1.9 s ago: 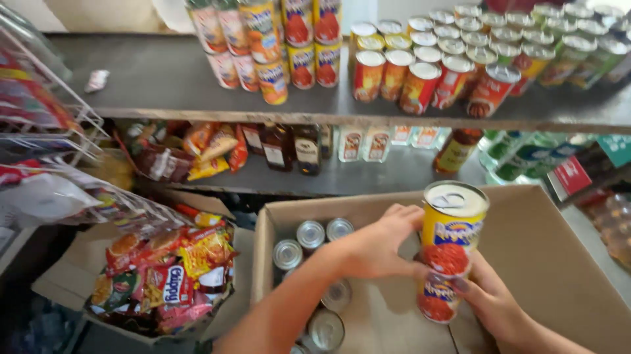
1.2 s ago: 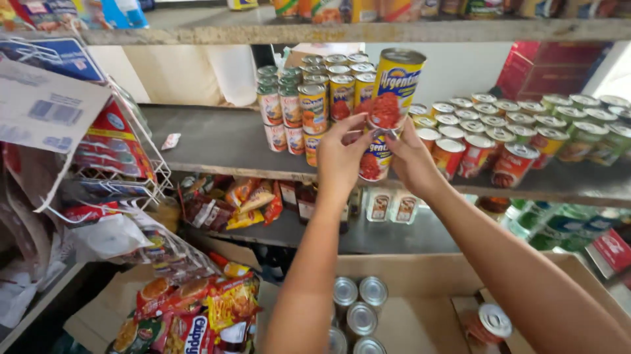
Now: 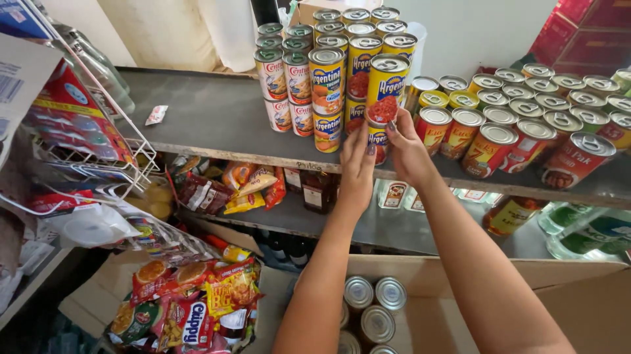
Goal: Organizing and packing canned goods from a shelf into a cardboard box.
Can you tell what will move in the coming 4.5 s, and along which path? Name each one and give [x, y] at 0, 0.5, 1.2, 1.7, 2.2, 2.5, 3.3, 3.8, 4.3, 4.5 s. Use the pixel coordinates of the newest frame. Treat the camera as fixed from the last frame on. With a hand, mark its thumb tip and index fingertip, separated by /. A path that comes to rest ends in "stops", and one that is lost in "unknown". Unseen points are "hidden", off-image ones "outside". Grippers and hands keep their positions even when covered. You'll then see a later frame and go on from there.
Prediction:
stacked pair of Argentina corned beef cans: [384, 108] [377, 105] [366, 103] [365, 105] [360, 109] [362, 109] [362, 107] [360, 104] [359, 102] [357, 100]
left hand: [372, 148]/[365, 123] [354, 150]/[340, 127] [356, 149]/[340, 124] [364, 144]/[349, 119] [350, 141]/[342, 119] [351, 142]/[343, 119] [353, 142]/[345, 118] [361, 148]/[342, 125] [347, 152]/[335, 138] [352, 152]/[347, 140]
right hand: [388, 126]/[387, 104] [368, 132]/[386, 112] [361, 144]/[379, 117] [367, 142]/[373, 120] [375, 128]/[372, 112] [374, 127]/[373, 113] [368, 128]/[371, 112] [357, 146]/[377, 131] [354, 150]/[371, 145] [355, 150]/[367, 140]

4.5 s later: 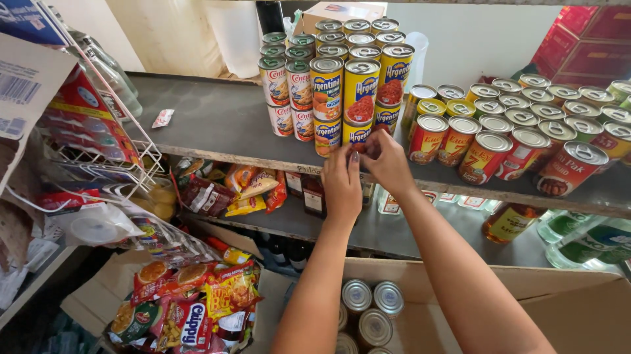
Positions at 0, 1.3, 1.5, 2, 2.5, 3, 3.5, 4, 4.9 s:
stacked pair of Argentina corned beef cans: [360, 106] [359, 108] [359, 107] [371, 156] stops
yellow-orange Argentina can: [387, 299] [387, 299] [387, 299] [387, 299] [387, 299] [387, 311] outside outside outside
left hand: [354, 157]/[349, 145] [370, 153]/[350, 126] [369, 153]/[350, 126] [369, 160]/[346, 132] [397, 196]/[394, 169] [448, 221]/[444, 207] [460, 312]/[455, 300] outside outside
right hand: [357, 154]/[370, 145] [362, 152]/[378, 115] [362, 153]/[379, 115] [367, 153]/[376, 116] [445, 234]/[436, 201] [397, 329]/[379, 295] outside/[489, 339] outside outside

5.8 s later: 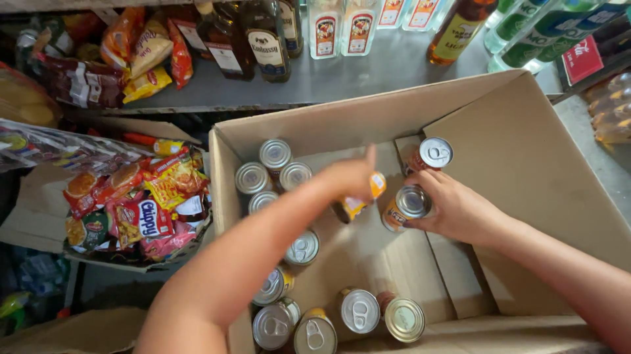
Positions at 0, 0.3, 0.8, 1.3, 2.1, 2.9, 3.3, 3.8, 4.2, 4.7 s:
yellow-orange Argentina can: [406, 207] [407, 207] [407, 209] [409, 208] [409, 212] [421, 213] [414, 196] [408, 195] stops
yellow-orange Argentina tocino can: [361, 197] [400, 153] [397, 150] [414, 168] [471, 145] [487, 129] [506, 119] [485, 132] [485, 140] [490, 140]
left hand: [368, 204]/[368, 146] [390, 140]/[405, 118] [383, 179]/[407, 123] [383, 180]/[425, 154] [402, 189]/[398, 144] [430, 221]/[427, 191] [441, 160]/[443, 168] [444, 185]/[431, 156] [447, 192]/[451, 158] [444, 193]/[449, 160]
right hand: [406, 225]/[410, 185] [405, 226]/[406, 186] [410, 235]/[404, 188] [415, 227]/[409, 166] [440, 176]/[442, 145] [479, 147]/[468, 123] [504, 136]/[483, 111] [481, 157]/[464, 124] [484, 166]/[473, 128] [482, 171]/[475, 118]

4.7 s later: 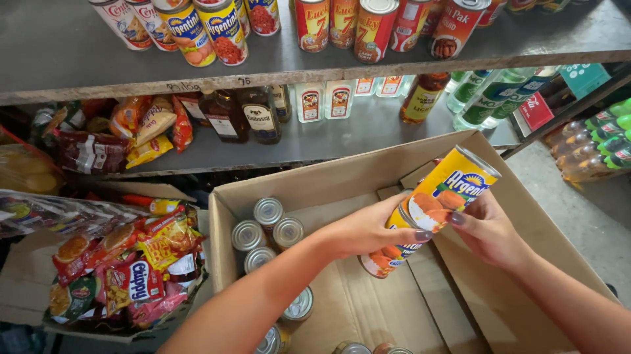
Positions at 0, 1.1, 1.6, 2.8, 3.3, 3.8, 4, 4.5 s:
yellow-orange Argentina can: [392, 243] [394, 246] [394, 241] [356, 191] [270, 59] [242, 61] [232, 38] [197, 27]
yellow-orange Argentina tocino can: [453, 189] [451, 189] [455, 189] [372, 114] outside outside outside outside
left hand: [423, 236]/[427, 205] [425, 230]/[432, 207] [429, 230]/[425, 208] [363, 185]/[367, 120] [281, 48]/outside [249, 41]/[229, 5] [231, 30]/outside [201, 31]/[153, 0]
right hand: [454, 214]/[444, 168] [454, 216]/[440, 165] [458, 218]/[443, 163] [399, 242]/[398, 177] [273, 91]/[281, 49] [252, 74]/[254, 45] [240, 50]/[248, 21] [218, 40]/[226, 22]

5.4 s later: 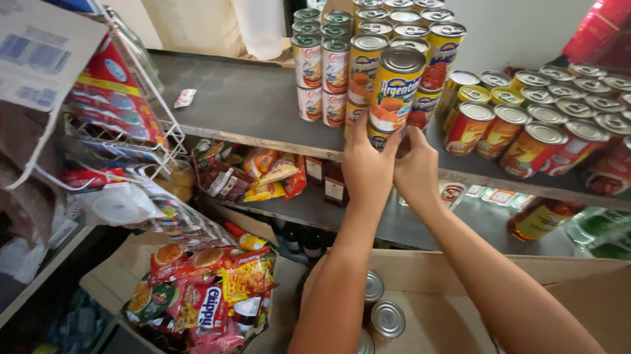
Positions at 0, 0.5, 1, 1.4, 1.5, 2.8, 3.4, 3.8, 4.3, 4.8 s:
yellow-orange Argentina can: [385, 138] [430, 131] [423, 132] [421, 128] [422, 128] [462, 167] stops
yellow-orange Argentina tocino can: [395, 89] [453, 79] [438, 80] [436, 77] [436, 77] hidden hidden hidden hidden hidden
yellow Argentina meat loaf can: [399, 327] [399, 327] [399, 327] [399, 327] [399, 327] [399, 327] [389, 325] outside outside outside
left hand: [400, 129]/[363, 109] [427, 139]/[404, 108] [422, 148]/[393, 117] [418, 152]/[394, 125] [418, 154]/[396, 126] [540, 248]/[551, 226] [407, 331]/[424, 319] outside outside [582, 333]/[561, 313]
right hand: [386, 142]/[396, 137] [419, 139]/[436, 127] [413, 136]/[432, 120] [417, 132]/[440, 119] [419, 130]/[441, 120] [558, 318]/[553, 290] outside/[538, 341] outside/[499, 348] outside [571, 349]/[536, 325]

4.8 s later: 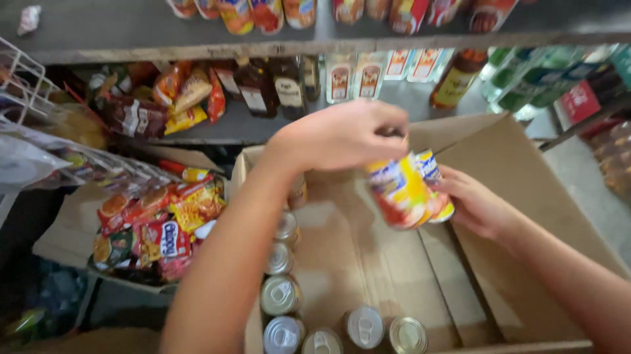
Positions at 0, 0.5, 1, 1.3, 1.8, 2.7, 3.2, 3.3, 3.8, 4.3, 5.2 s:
yellow Argentina meat loaf can: [434, 187] [418, 206] [414, 205] [406, 206] [402, 209] [418, 216] [421, 221] [421, 221] [434, 200] [446, 202] [444, 201]
Argentina corned beef can: [398, 189] [386, 148] [328, 205] [348, 190] [348, 190] [348, 190] [348, 190] [348, 190] [348, 190] [348, 190] hidden
yellow Argentina tocino can with calcium label: [297, 193] [297, 193] [297, 193] hidden hidden [363, 175] [388, 173] [389, 172] [447, 125] [454, 128] [456, 130]
left hand: [401, 151]/[396, 143] [393, 117]/[375, 115] [365, 198]/[350, 181] [317, 188]/[303, 180] [295, 181]/[292, 183] [361, 150]/[331, 161] [384, 138]/[351, 156] [388, 139]/[351, 154] [449, 153]/[441, 106] [451, 163]/[445, 106] [456, 167]/[448, 107]
right hand: [431, 179]/[412, 170] [410, 209]/[400, 191] [410, 218]/[409, 191] [404, 216]/[403, 187] [403, 220]/[400, 187] [405, 222]/[396, 196] [405, 209]/[403, 185] [403, 207]/[401, 182] [441, 174]/[426, 159] [440, 196]/[430, 146] [436, 198]/[424, 156]

